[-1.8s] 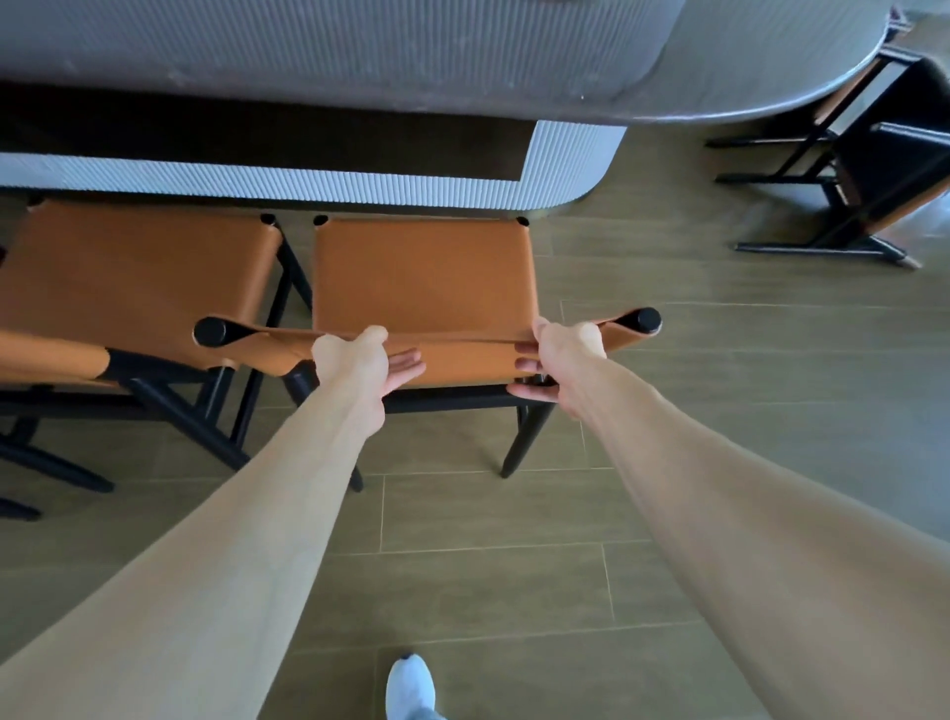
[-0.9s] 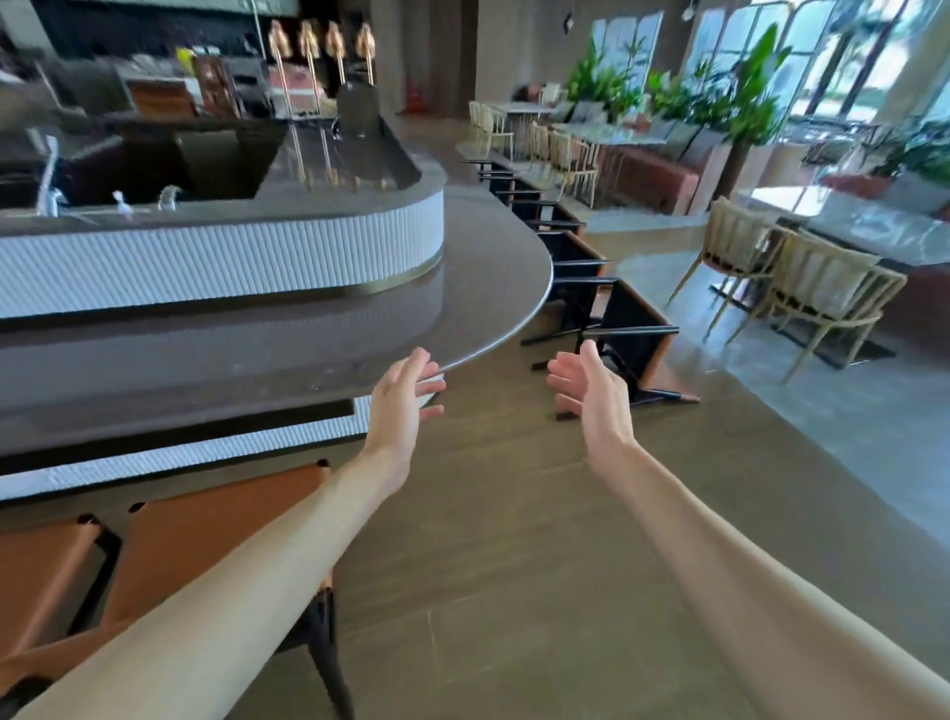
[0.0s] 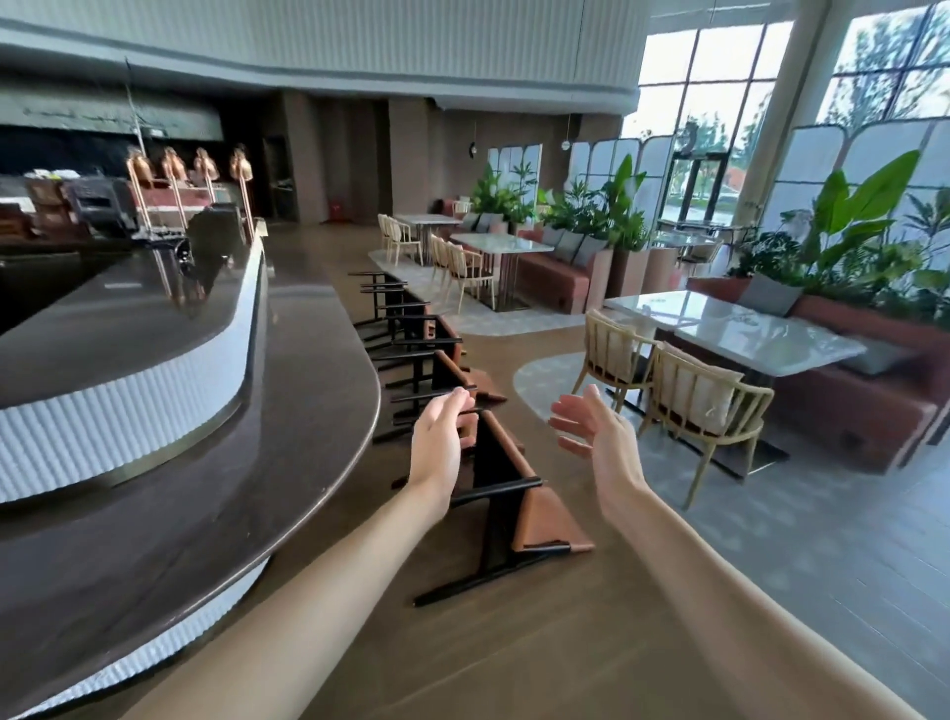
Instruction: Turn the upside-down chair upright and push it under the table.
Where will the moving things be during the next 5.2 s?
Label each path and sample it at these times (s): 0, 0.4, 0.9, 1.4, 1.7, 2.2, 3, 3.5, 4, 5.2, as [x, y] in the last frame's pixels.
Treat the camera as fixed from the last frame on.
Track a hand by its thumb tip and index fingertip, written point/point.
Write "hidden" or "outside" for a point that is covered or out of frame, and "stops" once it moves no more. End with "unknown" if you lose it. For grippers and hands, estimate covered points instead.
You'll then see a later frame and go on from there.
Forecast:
orange leather chair with black frame: [512, 508] [512, 508] [512, 508] [512, 508] [512, 508] [512, 508] [512, 508] [512, 508] [516, 531] [480, 456]
left hand: [457, 392]/[474, 394] [535, 344]/[544, 348] [539, 334]/[548, 338] [555, 322]/[559, 326] [562, 335]/[564, 338] [558, 355]/[556, 359] [587, 446]/[587, 446] [589, 500]/[588, 500] [579, 521]/[577, 522] [562, 431]/[561, 431]
right hand: [586, 390]/[555, 406] [630, 324]/[609, 338] [619, 301]/[608, 311] [608, 298]/[603, 305] [589, 300]/[587, 307] [558, 330]/[557, 338] [562, 422]/[566, 427] [572, 484]/[575, 489] [560, 497]/[563, 507] [549, 412]/[552, 413]

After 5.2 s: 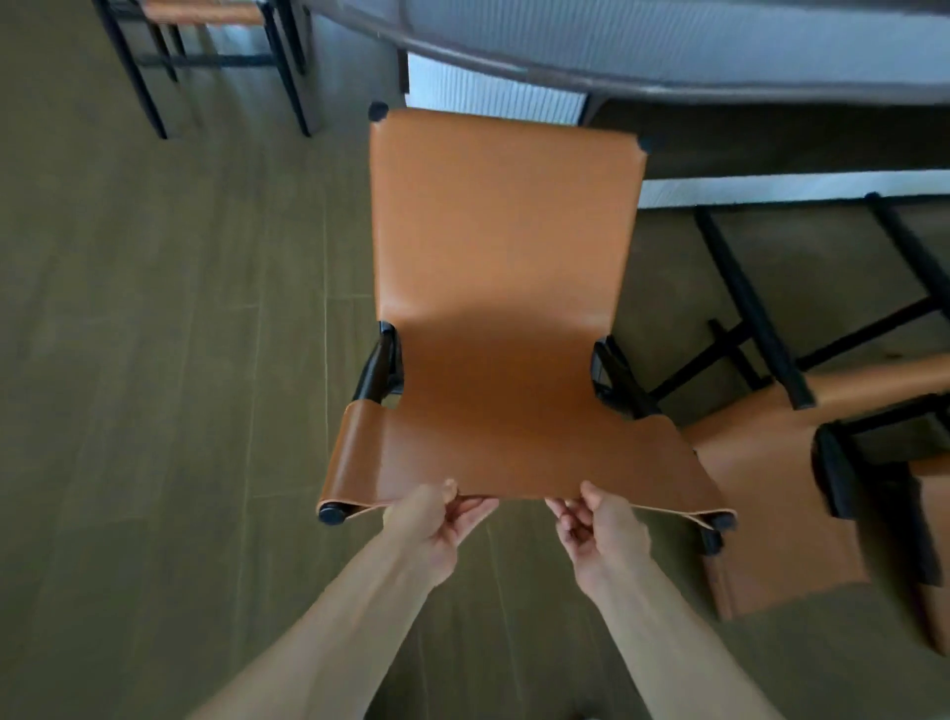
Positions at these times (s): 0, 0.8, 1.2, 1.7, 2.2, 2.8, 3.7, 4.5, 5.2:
orange leather chair with black frame: [502, 327] [502, 147] [507, 124] [502, 131] [617, 181] stops
orange leather chair with black frame: [779, 460] [779, 460] [779, 460] [779, 460] [779, 460] [779, 460] [779, 460] [779, 460] [655, 421]
left hand: [462, 491]/[462, 486] [462, 165]/[448, 164] [464, 108]/[454, 110] [491, 58]/[494, 97] [925, 87]/[932, 134] outside outside [838, 547]/[845, 554] [779, 595]/[763, 607]
right hand: [573, 494]/[567, 499] [578, 168]/[579, 180] [566, 111]/[568, 126] [600, 64]/[584, 115] outside unknown

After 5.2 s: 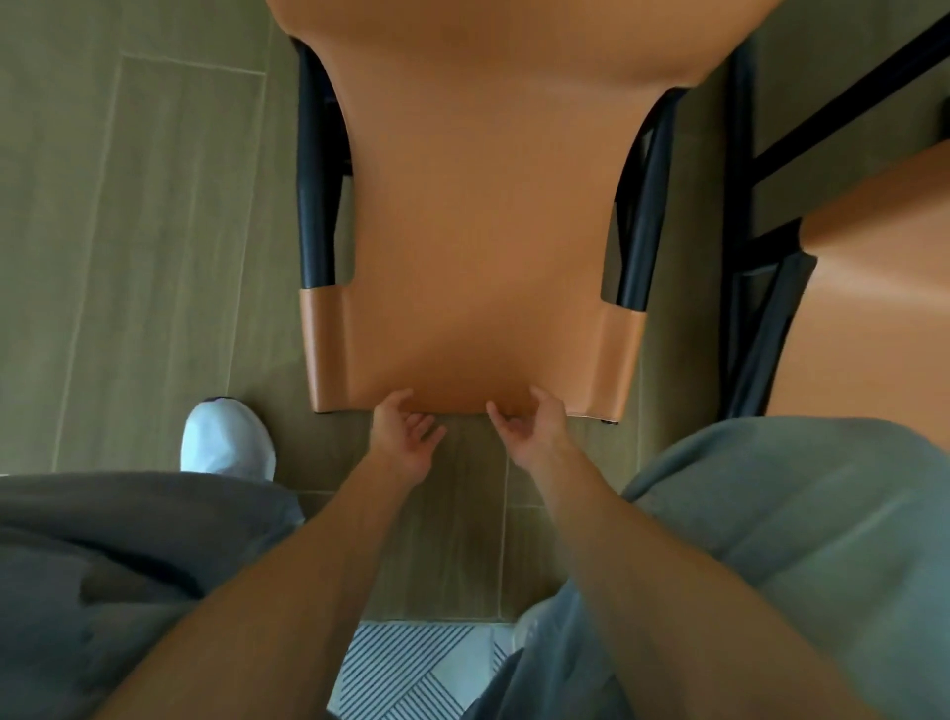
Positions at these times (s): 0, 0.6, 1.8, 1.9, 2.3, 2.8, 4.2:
orange leather chair with black frame: [482, 156] [488, 97] hidden hidden hidden hidden hidden
left hand: [416, 392]/[412, 412] [408, 370]/[422, 385] unknown
right hand: [524, 384]/[509, 388] [533, 386]/[525, 404] unknown

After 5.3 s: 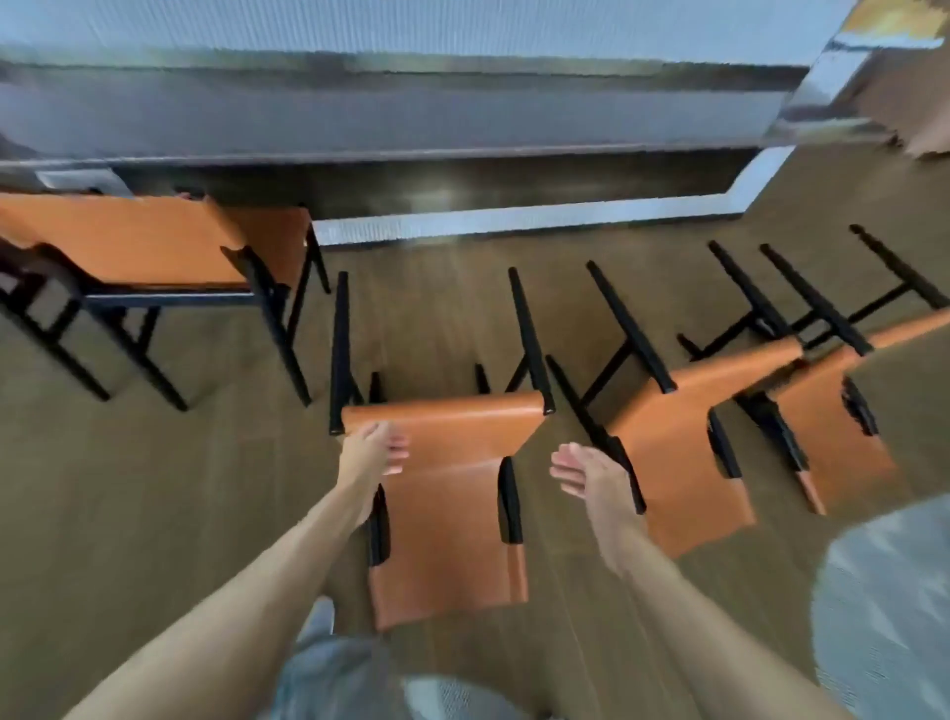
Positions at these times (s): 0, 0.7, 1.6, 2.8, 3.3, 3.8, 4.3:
orange leather chair with black frame: [442, 475] [442, 475] [442, 519] [444, 376] [427, 313] [422, 257] [422, 237]
left hand: [392, 434]/[405, 436] [415, 592]/[426, 596] [421, 616]/[430, 617] [434, 460]/[433, 459] [420, 349]/[412, 346] [408, 260]/[402, 262] [404, 233]/[399, 235]
right hand: [572, 453]/[553, 458] [526, 569]/[513, 575] [480, 599]/[476, 603] [517, 454]/[514, 451] [503, 341]/[508, 339] [484, 255]/[489, 256] [477, 225]/[482, 228]

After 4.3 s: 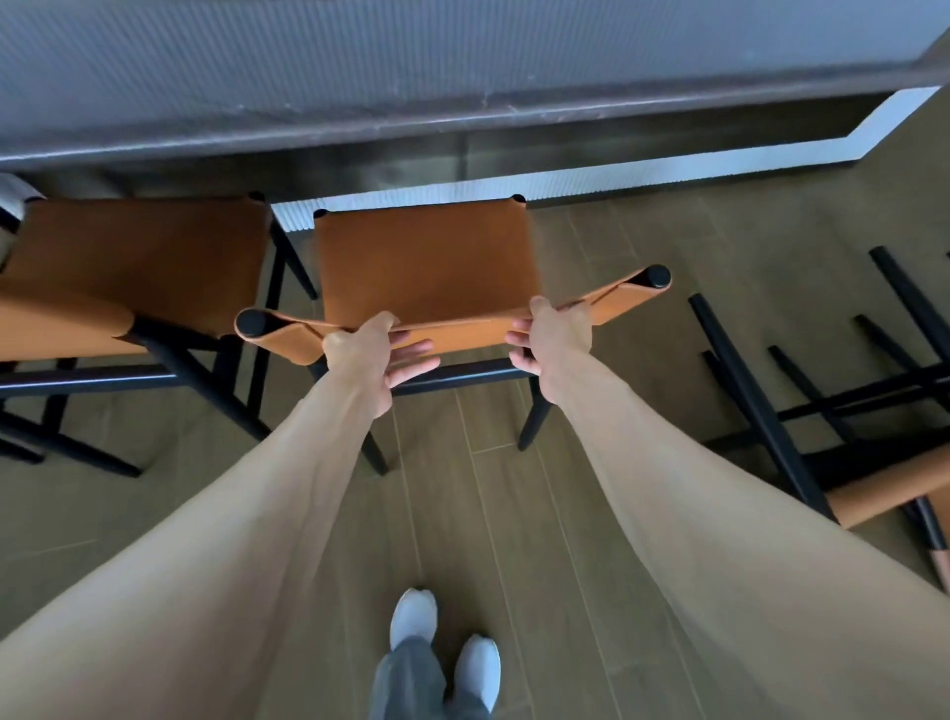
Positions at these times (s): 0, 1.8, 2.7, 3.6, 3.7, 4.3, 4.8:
orange leather chair with black frame: [876, 497] [876, 497] [876, 497] [876, 497] [876, 497] [788, 567] [901, 563]

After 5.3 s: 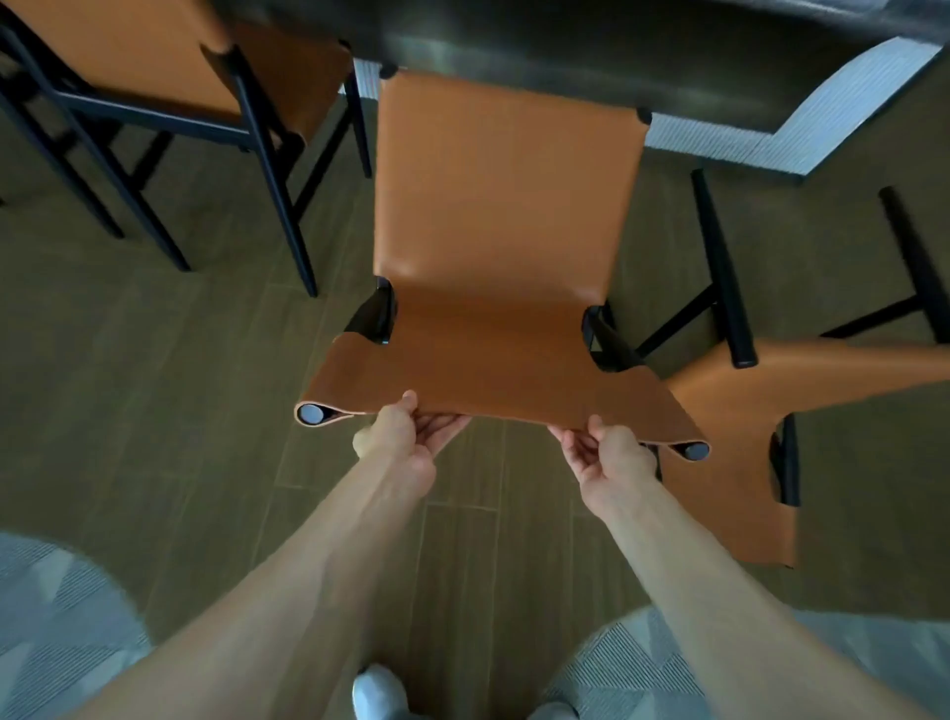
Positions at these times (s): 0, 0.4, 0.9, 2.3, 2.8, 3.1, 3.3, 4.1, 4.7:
orange leather chair with black frame: [493, 297] [494, 251] [497, 197] [498, 178] [498, 178] [498, 178] [498, 178] hidden hidden
left hand: [422, 396]/[425, 403] [441, 263]/[430, 267] [457, 121]/[444, 138] [830, 273]/[790, 298] unknown
right hand: [581, 427]/[579, 421] [599, 279]/[601, 283] [610, 135]/[617, 145] outside unknown

